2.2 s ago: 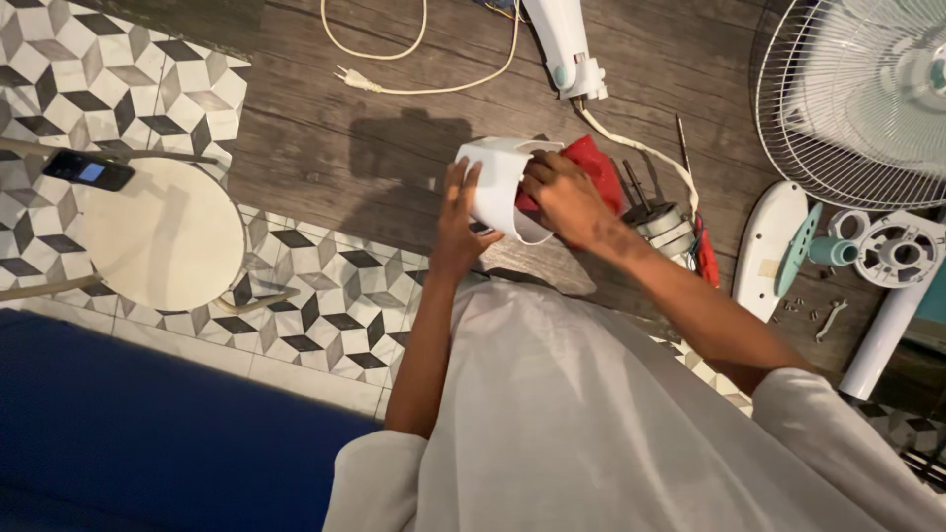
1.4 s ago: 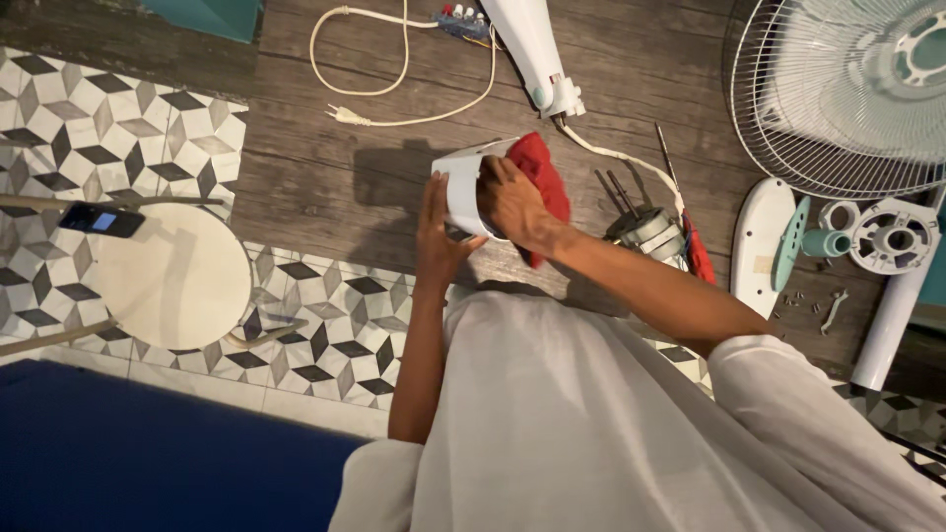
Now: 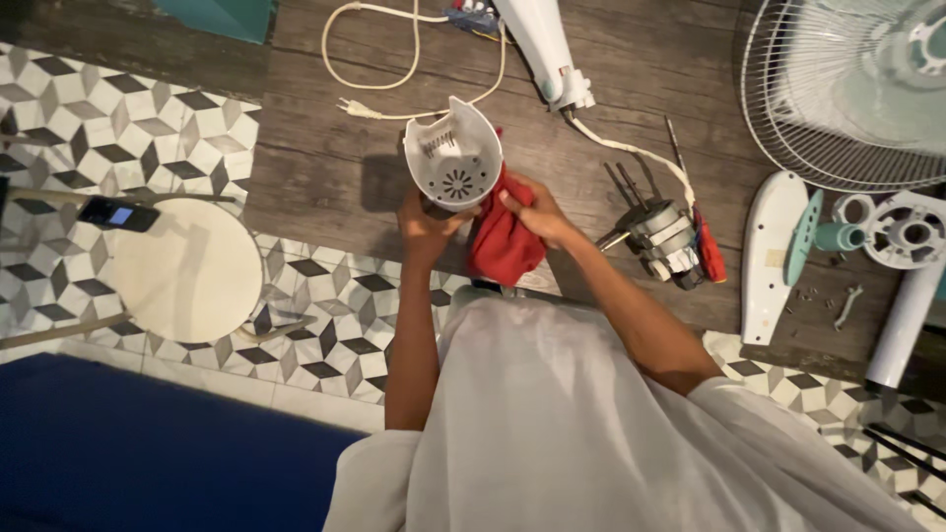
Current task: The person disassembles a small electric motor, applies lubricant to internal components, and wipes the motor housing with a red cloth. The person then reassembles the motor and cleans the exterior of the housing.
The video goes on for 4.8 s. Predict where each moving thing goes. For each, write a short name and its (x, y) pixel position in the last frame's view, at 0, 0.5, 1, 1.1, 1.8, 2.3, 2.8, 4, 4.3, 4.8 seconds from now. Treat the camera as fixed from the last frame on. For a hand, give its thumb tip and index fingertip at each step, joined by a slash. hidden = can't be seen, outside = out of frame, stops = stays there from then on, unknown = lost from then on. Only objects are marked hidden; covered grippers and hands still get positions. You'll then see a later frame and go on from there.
white plastic motor housing: (454, 155) (453, 174) (420, 157) (424, 149) (423, 124) (421, 119) (415, 109) (441, 74) (456, 77) (479, 76)
red cloth: (506, 233) (512, 206) (487, 229) (481, 234) (506, 193) (510, 208) (523, 220) (517, 189) (538, 195) (546, 208)
left hand: (479, 209)/(439, 171) (471, 228)/(443, 194) (450, 175)/(386, 171) (433, 160)/(383, 155) (415, 170)/(406, 147) (434, 159)/(413, 147) (420, 142)/(407, 131) (442, 110)/(443, 111) (431, 122)/(461, 91) (437, 123)/(477, 99)
right hand: (499, 190)/(498, 170) (499, 163)/(491, 138) (483, 180)/(475, 156) (485, 188)/(477, 165) (510, 185)/(518, 146) (510, 197)/(511, 161) (514, 195)/(512, 163) (512, 187)/(512, 152) (546, 173)/(555, 144) (556, 158)/(564, 107)

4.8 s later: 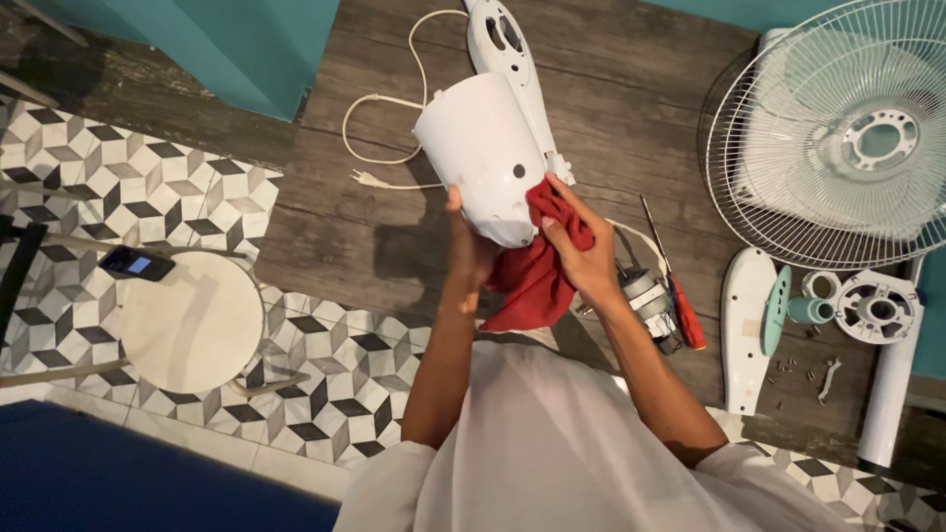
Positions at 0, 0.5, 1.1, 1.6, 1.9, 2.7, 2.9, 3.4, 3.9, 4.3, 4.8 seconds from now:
white plastic motor housing: (485, 155) (475, 143) (470, 145) (473, 143) (475, 147) (476, 149) (478, 151) (465, 159) (460, 162) (479, 170) (469, 154)
red cloth: (540, 263) (536, 247) (545, 232) (562, 232) (566, 232) (572, 272) (561, 256) (567, 231) (557, 242) (571, 229) (562, 233)
left hand: (448, 191)/(483, 174) (478, 171)/(464, 155) (497, 177)/(441, 160) (505, 178)/(437, 161) (511, 180)/(438, 157) (484, 188)/(456, 167) (483, 188)/(466, 170) (473, 196)/(460, 176) (442, 199)/(457, 181) (437, 196)/(467, 181) (465, 175)/(457, 162)
right hand: (548, 220)/(554, 179) (529, 234)/(533, 200) (529, 229)/(537, 195) (540, 232)/(539, 197) (544, 230)/(543, 196) (559, 242)/(558, 211) (555, 238)/(553, 207) (551, 238)/(534, 212) (539, 249)/(529, 217) (536, 238)/(524, 213) (526, 225)/(529, 191)

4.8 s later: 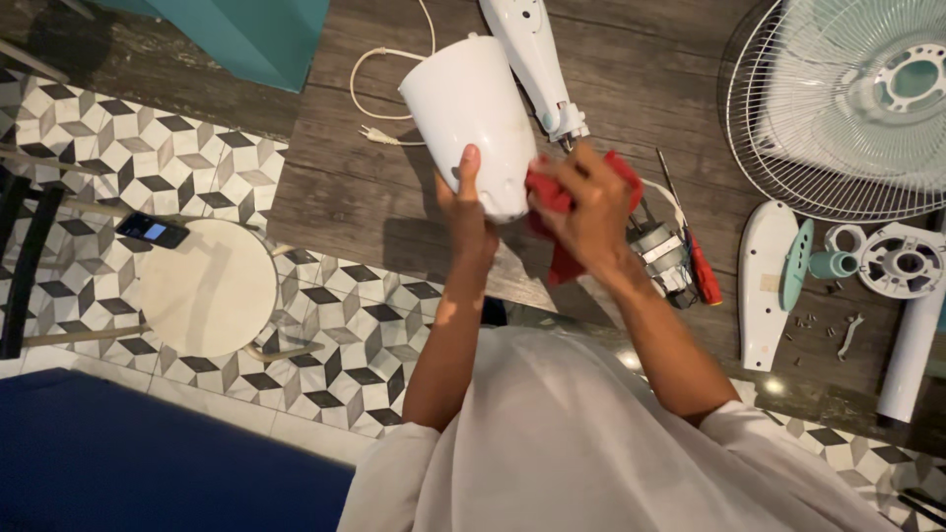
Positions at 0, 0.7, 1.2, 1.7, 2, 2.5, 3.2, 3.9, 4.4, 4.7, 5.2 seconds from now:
white plastic motor housing: (470, 126) (469, 116) (455, 119) (484, 124) (485, 133) (493, 188) (590, 318) (649, 322) (604, 335) (597, 328) (603, 308)
red cloth: (569, 207) (578, 182) (568, 220) (558, 252) (561, 231) (574, 257) (716, 219) (745, 210) stops
metal electric fan motor: (662, 260) (662, 260) (662, 260) (662, 260) (662, 260) (662, 260) (662, 260) (662, 260) (662, 260) (662, 260) (778, 337)
left hand: (466, 149)/(458, 134) (485, 136)/(443, 127) (454, 150)/(443, 139) (463, 151)/(485, 134) (459, 156)/(483, 140) (481, 229)/(474, 210) (595, 345)/(571, 314) (671, 389)/(601, 321) (651, 364)/(576, 330) (640, 356)/(571, 325) (611, 353)/(590, 316)
right hand: (531, 199)/(534, 164) (535, 198)/(528, 168) (535, 221)/(533, 185) (551, 206)/(553, 175) (545, 212)/(552, 181) (596, 220)/(600, 211) (805, 234)/(778, 220) (714, 308)/(669, 292) (647, 343)/(630, 302) (640, 343)/(625, 305) (648, 287)/(661, 255)

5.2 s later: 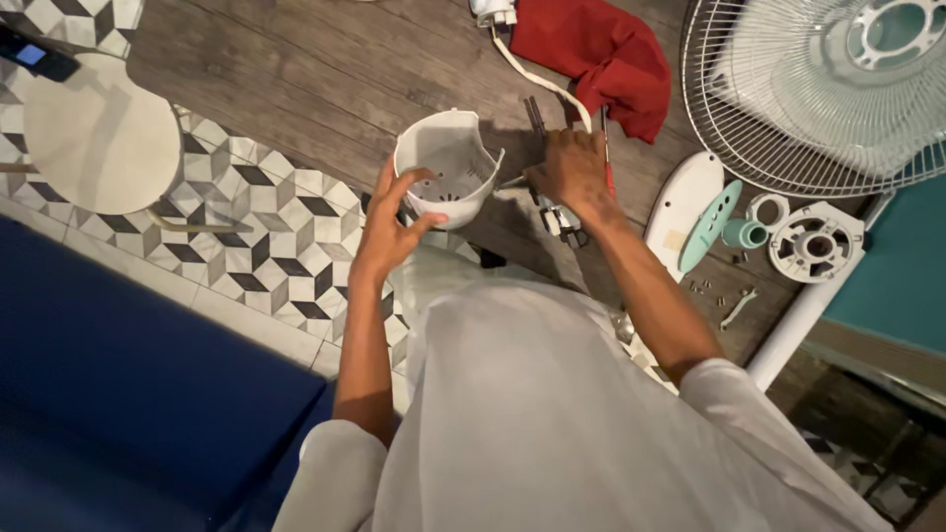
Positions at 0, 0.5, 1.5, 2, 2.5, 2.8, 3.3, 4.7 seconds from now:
white plastic motor housing: (446, 168) (441, 165) (437, 195) (427, 173) (486, 201) (488, 196) (456, 182) (443, 148)
metal electric fan motor: (560, 199) (540, 183) (482, 164) (477, 121) (460, 118) (469, 113) (481, 158) (381, 298)
left hand: (447, 220)/(429, 173) (411, 213)/(421, 197) (399, 185)/(412, 153) (408, 151)/(402, 133) (504, 152)/(489, 123) (488, 142)/(490, 125) (436, 129)/(446, 120) (399, 117)/(406, 99)
right hand: (528, 175)/(552, 144) (540, 134)/(546, 121) (555, 138)/(553, 153) (584, 46)/(571, 57) (570, 22)/(555, 27) (577, 24)/(564, 25) (628, 60)/(605, 66) (529, 201)/(529, 208)

